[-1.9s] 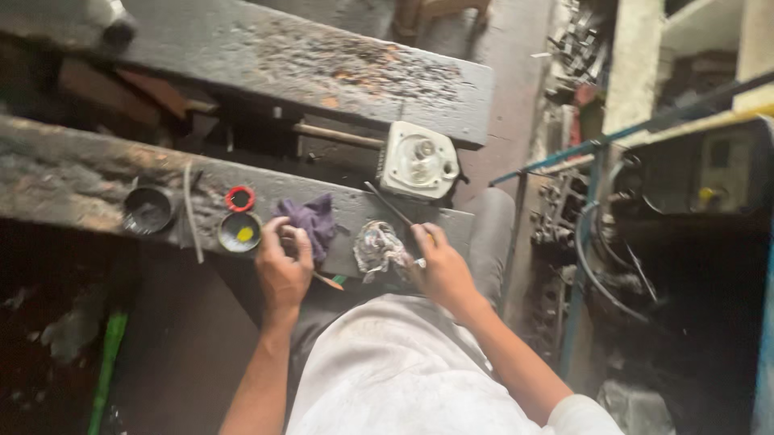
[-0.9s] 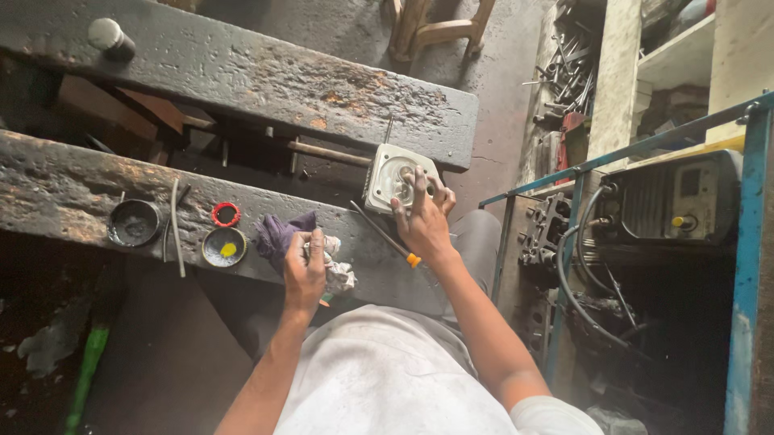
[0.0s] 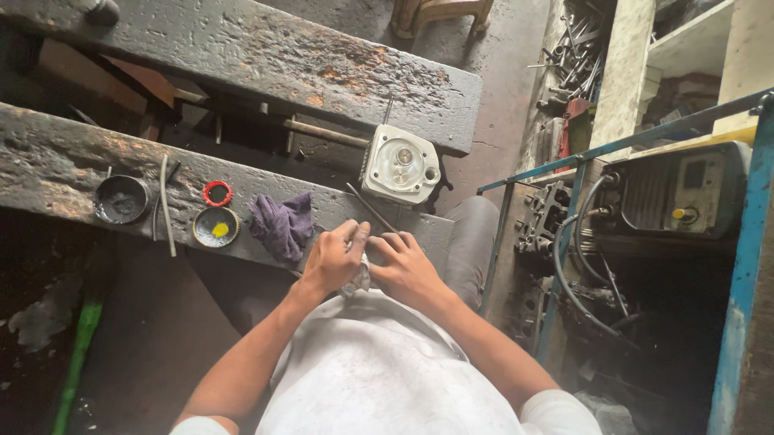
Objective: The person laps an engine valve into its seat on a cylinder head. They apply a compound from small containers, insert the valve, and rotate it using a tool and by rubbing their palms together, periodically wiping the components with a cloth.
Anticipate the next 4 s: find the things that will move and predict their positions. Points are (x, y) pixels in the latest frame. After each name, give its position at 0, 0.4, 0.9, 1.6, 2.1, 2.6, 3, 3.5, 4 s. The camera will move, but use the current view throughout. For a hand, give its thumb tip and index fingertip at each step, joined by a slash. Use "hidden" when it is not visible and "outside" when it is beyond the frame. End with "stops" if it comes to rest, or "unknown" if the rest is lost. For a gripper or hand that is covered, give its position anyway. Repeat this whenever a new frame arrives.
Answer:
lapping stick with orange suction cup: (374, 211) (392, 234) (513, 236) (417, 168) (418, 164) (415, 161) (412, 155) (414, 168) (411, 167)
white patterned rag: (358, 275) (377, 174) (386, 172) (356, 226) (358, 228) (346, 222) (343, 229) (349, 242) (347, 239)
left hand: (366, 225)/(357, 239) (398, 192)/(395, 169) (402, 197)/(406, 173) (363, 208)/(350, 180) (366, 202)/(358, 178) (357, 224)/(337, 206) (349, 249)/(345, 232) (345, 248)/(351, 233) (344, 252)/(337, 220)
right hand: (375, 277)/(363, 265) (401, 252)/(398, 231) (478, 243)/(486, 236) (405, 177)/(402, 172) (402, 176)/(402, 169) (401, 172)/(401, 164) (398, 169)/(399, 160) (443, 144)/(440, 132) (431, 151)/(435, 142)

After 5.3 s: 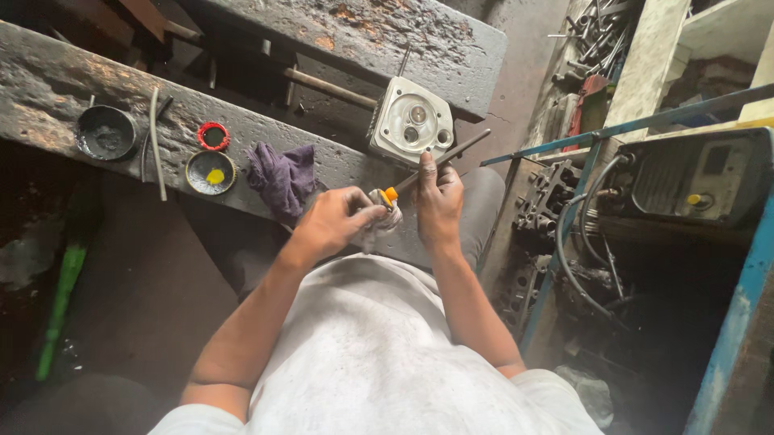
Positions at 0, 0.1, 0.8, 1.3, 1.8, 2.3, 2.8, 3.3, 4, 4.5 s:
lapping stick with orange suction cup: (437, 162) (441, 161) (406, 170) (369, 174) (357, 172) stops
steel engine valve: (380, 201) (380, 200) (348, 181) (236, 215) (188, 248) (184, 247) (176, 234) (335, 203) (370, 232) (386, 235)
left hand: (380, 211)/(372, 214) (380, 214)/(366, 209) (350, 193)/(347, 177) (230, 204)/(228, 204) (178, 235)/(178, 237) (175, 234)/(174, 236) (159, 228)/(174, 222) (327, 207)/(331, 182) (362, 223)/(367, 223) (373, 225)/(383, 222)
right hand: (427, 155)/(420, 173) (431, 154)/(423, 173) (416, 156)/(405, 171) (368, 193)/(390, 188) (252, 188)/(225, 170) (245, 184)/(237, 181) (268, 194)/(238, 176) (387, 273)/(398, 183) (407, 247)/(409, 194) (392, 258)/(381, 230)

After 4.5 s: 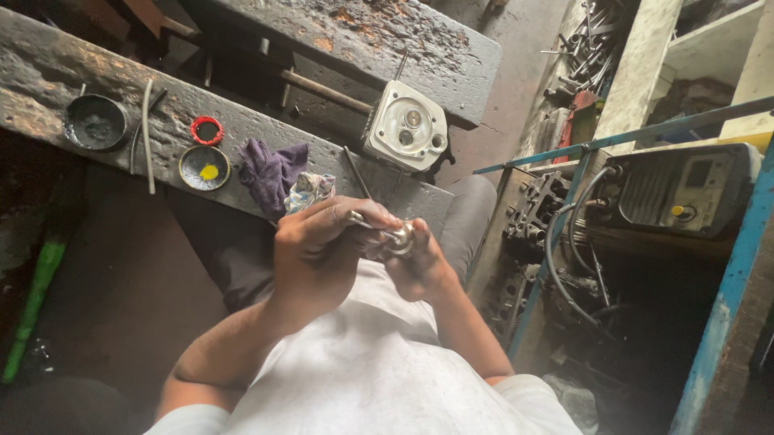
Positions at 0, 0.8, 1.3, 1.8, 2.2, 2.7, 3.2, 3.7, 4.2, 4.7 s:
steel engine valve: (385, 231) (383, 227) (386, 227) (385, 222) (382, 227) (380, 224) (360, 217) (117, 210) (95, 223) (92, 220)
left hand: (371, 221)/(382, 217) (372, 221)/(380, 213) (378, 225)/(377, 210) (384, 223)/(379, 205) (387, 224)/(377, 209) (384, 219)/(372, 208) (365, 209)/(351, 208) (113, 194)/(105, 206) (89, 209)/(82, 216) (89, 204)/(77, 214)
right hand: (385, 259)/(375, 230) (390, 246)/(398, 232) (401, 243)/(400, 225) (400, 241)/(390, 221) (389, 237)/(379, 237) (391, 240)/(412, 231) (386, 225)/(372, 222) (273, 164)/(224, 124) (256, 156)/(211, 121) (254, 155)/(206, 119)

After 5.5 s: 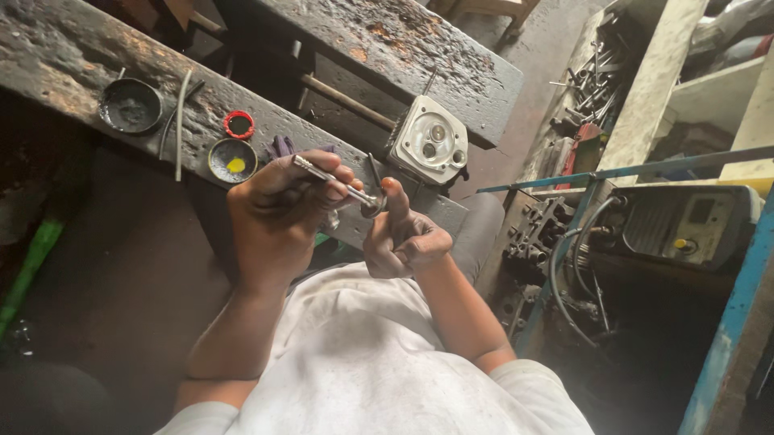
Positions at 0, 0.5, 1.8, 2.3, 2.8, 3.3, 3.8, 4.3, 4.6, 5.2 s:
white patterned rag: hidden hidden (348, 186) (343, 185) (365, 234) (352, 253) (333, 230) (330, 227) (332, 225) (362, 210)
steel engine valve: (341, 185) (363, 188) (212, 168) (214, 168) (305, 174) (399, 188) (444, 153) (432, 153) stops
left hand: (340, 185)/(334, 164) (353, 189)/(359, 172) (216, 166)/(202, 151) (218, 166)/(205, 153) (310, 175)/(293, 165) (391, 201)/(401, 195) (354, 232)/(339, 203) (341, 239)/(335, 219) (338, 231)/(335, 218) (378, 208)/(368, 205)
right hand: (408, 258)/(385, 179) (418, 254)/(393, 182) (300, 183)/(288, 168) (294, 177)/(287, 165) (383, 215)/(350, 170) (408, 199)/(407, 170) (450, 157)/(464, 150) (434, 165)/(446, 152) (425, 183)/(429, 155) (374, 237)/(372, 232)

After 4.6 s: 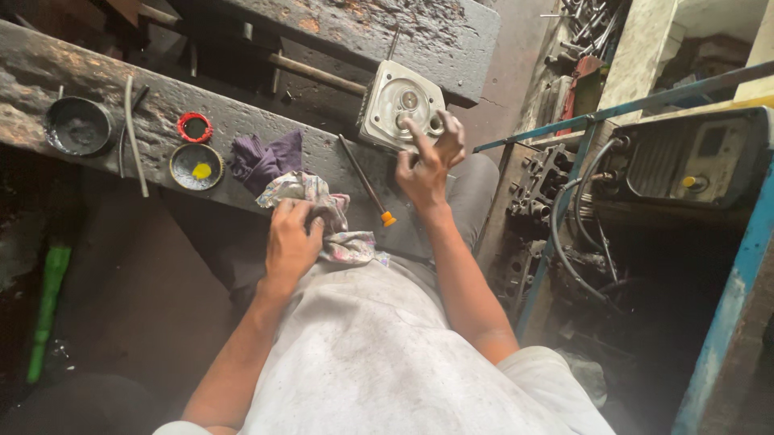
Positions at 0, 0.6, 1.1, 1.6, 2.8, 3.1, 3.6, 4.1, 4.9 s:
lapping stick with orange suction cup: (365, 180) (365, 180) (365, 180) (365, 180) (365, 180) (365, 180) (391, 182) (428, 171) (425, 202)
white patterned rag: (318, 214) (342, 196) (396, 203) (415, 114) (412, 115) (410, 120) (451, 187) (414, 218) (402, 231)
left hand: (321, 221)/(316, 208) (348, 196)/(337, 194) (383, 213)/(369, 192) (388, 145)/(372, 105) (390, 149)/(370, 108) (386, 147)/(371, 110) (375, 209)/(392, 201) (390, 205)/(407, 193) (379, 219)/(399, 201)
right hand: (407, 155)/(405, 125) (356, 224)/(353, 219) (420, 187)/(403, 197) (418, 133)/(409, 107) (421, 144)/(407, 111) (420, 151)/(406, 123) (472, 172)/(467, 167) (421, 213)/(413, 192) (415, 216)/(403, 200)

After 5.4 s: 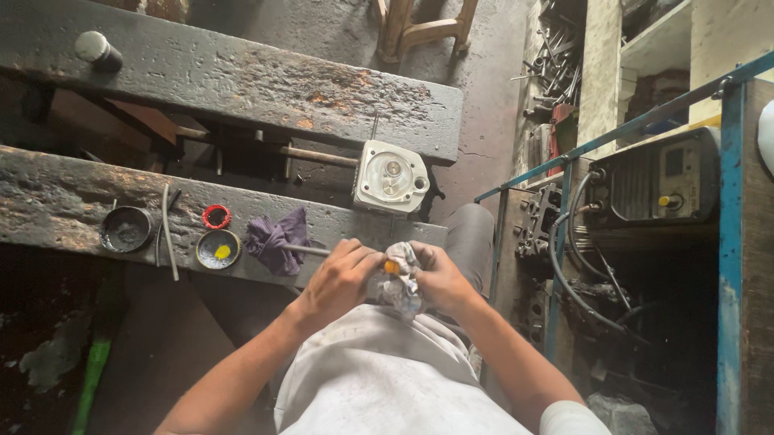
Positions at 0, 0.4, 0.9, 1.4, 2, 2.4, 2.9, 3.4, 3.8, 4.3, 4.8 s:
lapping stick with orange suction cup: (336, 255) (360, 289) (337, 257) (378, 243) (416, 177) (411, 162) (408, 158) (408, 153) (419, 153) stops
white patterned rag: (400, 279) (399, 275) (399, 281) (378, 274) (388, 266) stops
left hand: (366, 272)/(382, 258) (362, 296)/(372, 306) (371, 271)/(383, 257) (374, 252)/(372, 234) (393, 204)/(355, 181) (393, 211)/(352, 179) stops
right hand: (395, 271)/(388, 260) (400, 304)/(386, 293) (403, 268)/(390, 262) (381, 250)/(390, 230) (471, 150)/(447, 170) (424, 129)/(425, 152) (439, 115)/(435, 138) (431, 107)/(420, 120) (432, 137)/(431, 133) (425, 143)/(423, 133) (419, 150)/(423, 141)

